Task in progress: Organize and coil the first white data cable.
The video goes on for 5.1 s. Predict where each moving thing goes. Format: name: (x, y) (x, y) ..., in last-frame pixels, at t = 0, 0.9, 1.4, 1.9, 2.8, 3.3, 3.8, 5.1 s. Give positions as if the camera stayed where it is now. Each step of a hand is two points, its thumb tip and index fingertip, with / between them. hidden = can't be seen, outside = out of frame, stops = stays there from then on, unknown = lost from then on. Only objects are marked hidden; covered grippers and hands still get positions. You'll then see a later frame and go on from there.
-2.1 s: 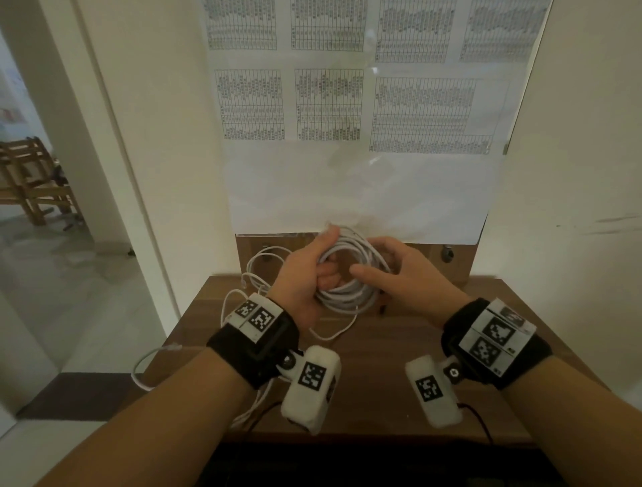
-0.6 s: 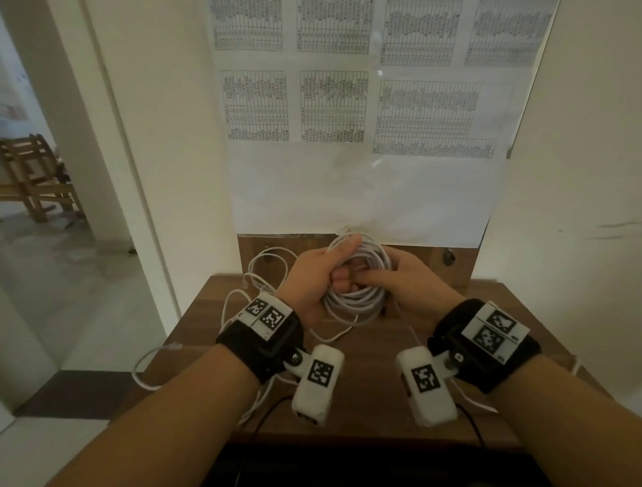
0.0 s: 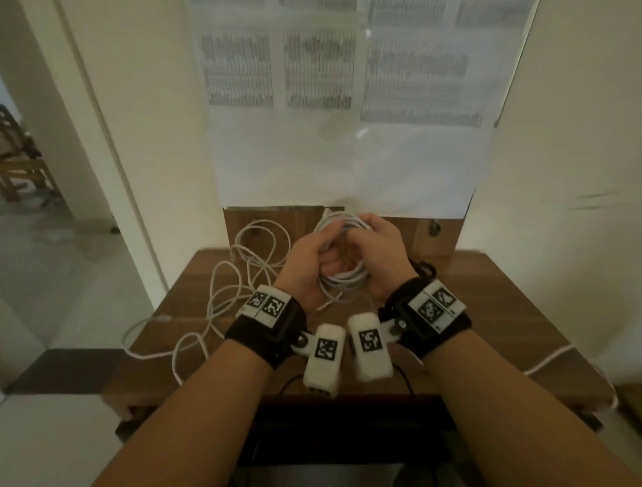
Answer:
white data cable: (342, 251) (261, 240) (329, 275) (328, 283) (322, 253) (291, 229) (322, 259) (289, 231)
left hand: (339, 225)/(352, 234) (240, 215)/(247, 227) (312, 227)/(324, 270) (321, 240)/(334, 249) (299, 211)/(315, 235) (271, 198)/(281, 225) (332, 239)/(329, 256) (276, 202)/(284, 220)
right hand: (343, 239)/(341, 230) (358, 282)/(359, 281) (326, 255)/(331, 256) (328, 239)/(319, 252) (339, 250)/(333, 248) (322, 302)/(309, 286) (316, 275)/(340, 276) (348, 265)/(342, 254)

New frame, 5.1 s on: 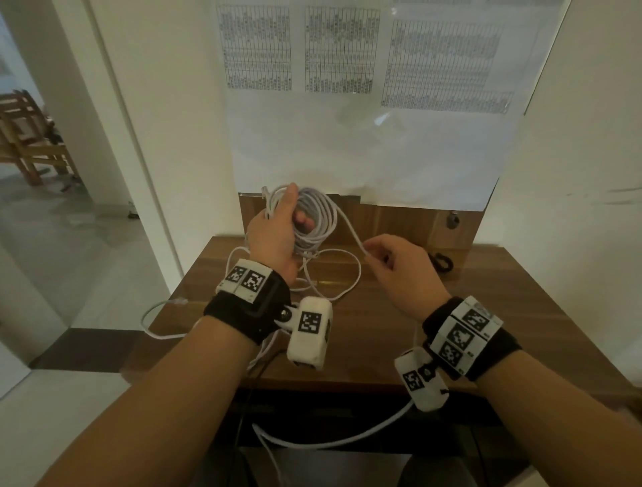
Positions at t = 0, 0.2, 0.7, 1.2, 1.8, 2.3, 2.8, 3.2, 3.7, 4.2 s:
white data cable: (306, 218) (319, 218) (345, 256) (315, 229) (306, 221) (326, 222) (351, 258) (351, 254) (340, 247) (305, 227)
left hand: (295, 187)/(302, 206) (320, 193)/(317, 214) (355, 217)/(347, 248) (300, 194)/(307, 210) (289, 189)/(296, 198) (342, 216)/(330, 222) (361, 229)/(360, 241) (348, 217)/(364, 231) (339, 220)/(344, 227) (296, 203)/(298, 210)
right hand: (365, 254)/(359, 242) (344, 271)/(332, 260) (343, 251)/(365, 246) (375, 241)/(376, 228) (376, 251)/(361, 230) (335, 267)/(329, 264) (349, 234)/(366, 227) (353, 245)/(353, 228) (345, 255)/(356, 218) (365, 257)/(372, 236)

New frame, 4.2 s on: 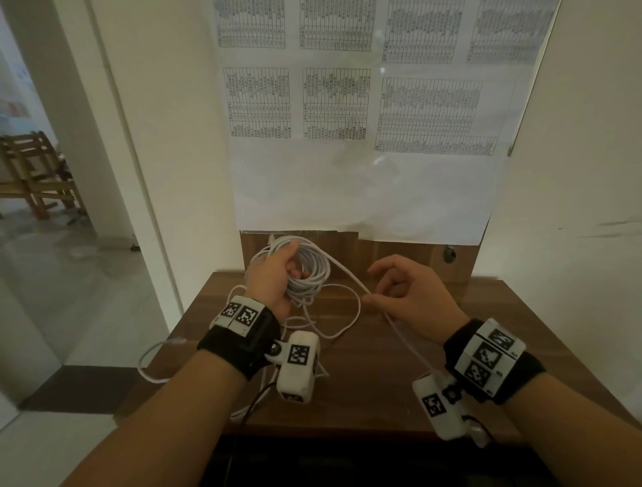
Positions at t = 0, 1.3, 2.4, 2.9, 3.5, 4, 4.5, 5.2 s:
white data cable: (303, 267) (313, 271) (324, 272) (321, 268) (330, 259) (340, 250) (347, 265) (369, 294)
left hand: (295, 244)/(296, 251) (306, 248)/(306, 257) (315, 252)/(316, 263) (315, 251)/(315, 266) (332, 247)/(329, 256) (352, 255)/(345, 240) (370, 265)/(365, 262) (375, 313)/(368, 287)
right hand: (362, 297)/(368, 276) (368, 283)/(368, 277) (366, 308)/(356, 305) (370, 288)/(362, 286) (344, 306)/(341, 296) (352, 273)/(357, 272) (373, 269)/(366, 268) (396, 235)/(386, 232)

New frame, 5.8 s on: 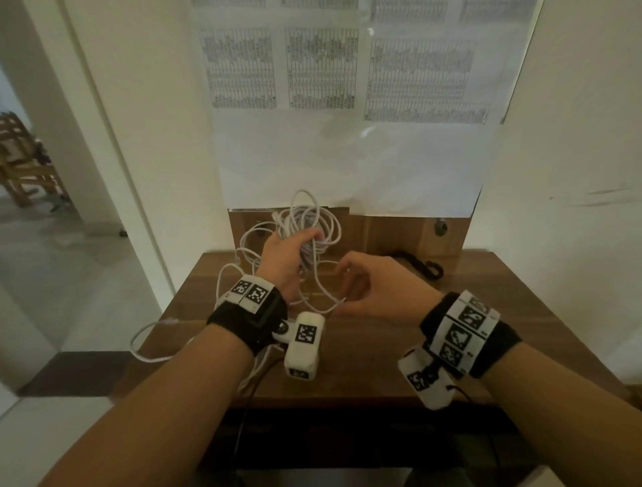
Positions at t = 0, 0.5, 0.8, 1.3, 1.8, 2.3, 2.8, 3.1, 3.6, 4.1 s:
white data cable: (308, 229) (279, 236) (286, 240) (318, 247) (343, 255) (351, 260) (352, 262) (352, 265) (364, 278) (361, 280)
left hand: (317, 233)/(319, 232) (289, 229)/(292, 235) (283, 226)/(286, 229) (328, 237)/(324, 242) (328, 230)/(354, 247) (344, 256)/(352, 250) (344, 234)/(350, 231) (337, 232)/(356, 233) (347, 250)/(352, 249) (356, 232)/(367, 249)
right hand: (331, 306)/(330, 276) (367, 251)/(359, 254) (398, 273)/(399, 282) (313, 290)/(325, 303) (361, 220)/(369, 240) (343, 252)/(339, 248) (353, 255)/(350, 250) (353, 267)/(348, 249) (365, 271)/(363, 261) (358, 269)/(360, 259)

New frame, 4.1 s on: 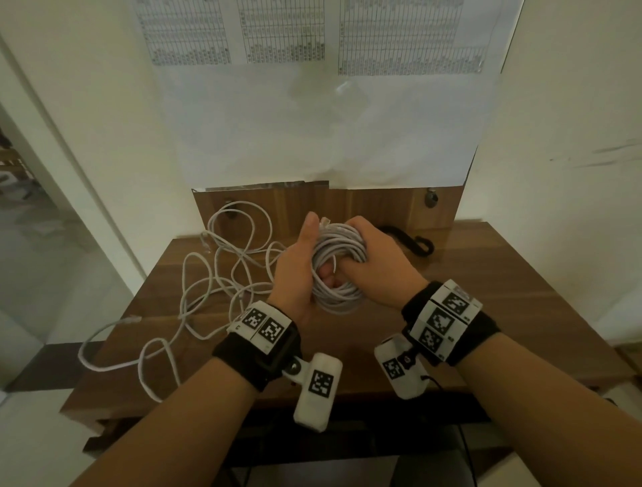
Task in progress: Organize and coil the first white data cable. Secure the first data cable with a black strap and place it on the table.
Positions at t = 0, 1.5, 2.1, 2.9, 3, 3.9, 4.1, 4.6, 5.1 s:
white data cable: (338, 266) (316, 271) (308, 270) (317, 247) (316, 244) (333, 267) (342, 282) (337, 274) (320, 246)
black strap: (409, 240) (393, 249) (368, 233) (329, 294) (326, 292) (315, 266) (328, 282) (325, 259) (313, 246)
left hand: (327, 212)/(344, 229) (294, 232)/(304, 243) (286, 233)/(298, 246) (298, 218)/(307, 255) (289, 219)/(303, 251) (312, 215)/(332, 232) (331, 229)/(347, 246) (313, 217)/(326, 245) (326, 215)/(331, 226)
right hand: (335, 253)/(337, 242) (392, 255)/(384, 243) (353, 209)/(350, 220) (305, 256)/(306, 277) (305, 259)/(300, 269) (354, 250)/(341, 254) (357, 236)/(350, 223) (322, 236)/(327, 183) (320, 280)/(309, 265)

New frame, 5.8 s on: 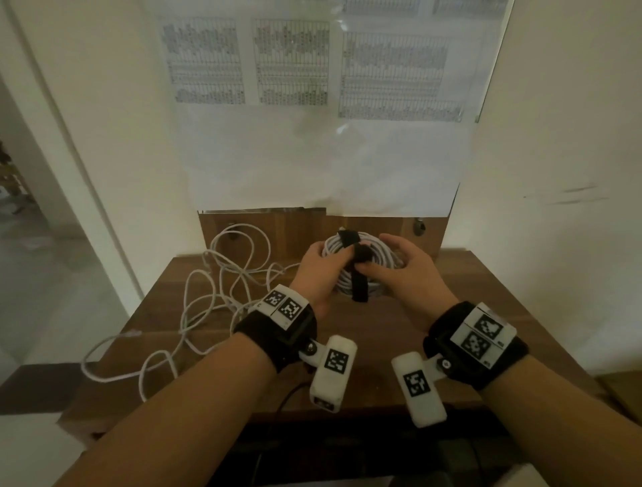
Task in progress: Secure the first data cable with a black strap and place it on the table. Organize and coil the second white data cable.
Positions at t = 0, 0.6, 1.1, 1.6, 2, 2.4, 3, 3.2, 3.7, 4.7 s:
white data cable: (361, 262) (412, 269) (409, 269) (404, 271) stops
black strap: (358, 264) (409, 270) stops
white data cable: (213, 301) (213, 301) (213, 301) (213, 301) (213, 301) (213, 301) (238, 302) (246, 301) (292, 303) (289, 303)
left hand: (358, 248)/(347, 244) (417, 262)/(400, 262) (409, 256)/(378, 247) (373, 258)/(345, 248) (329, 286)/(312, 277) (287, 309)/(289, 306) (191, 340)/(200, 337) (190, 331)/(198, 325) (210, 368)/(206, 348) (233, 260)/(232, 268)
right hand: (357, 265)/(376, 234) (423, 264)/(431, 257) (419, 265)/(429, 259) (414, 252)/(420, 246) (351, 279)/(354, 273) (306, 299)/(311, 292) (252, 331)/(269, 322) (271, 316)/(291, 322) (346, 289)/(352, 285) (301, 276)/(302, 259)

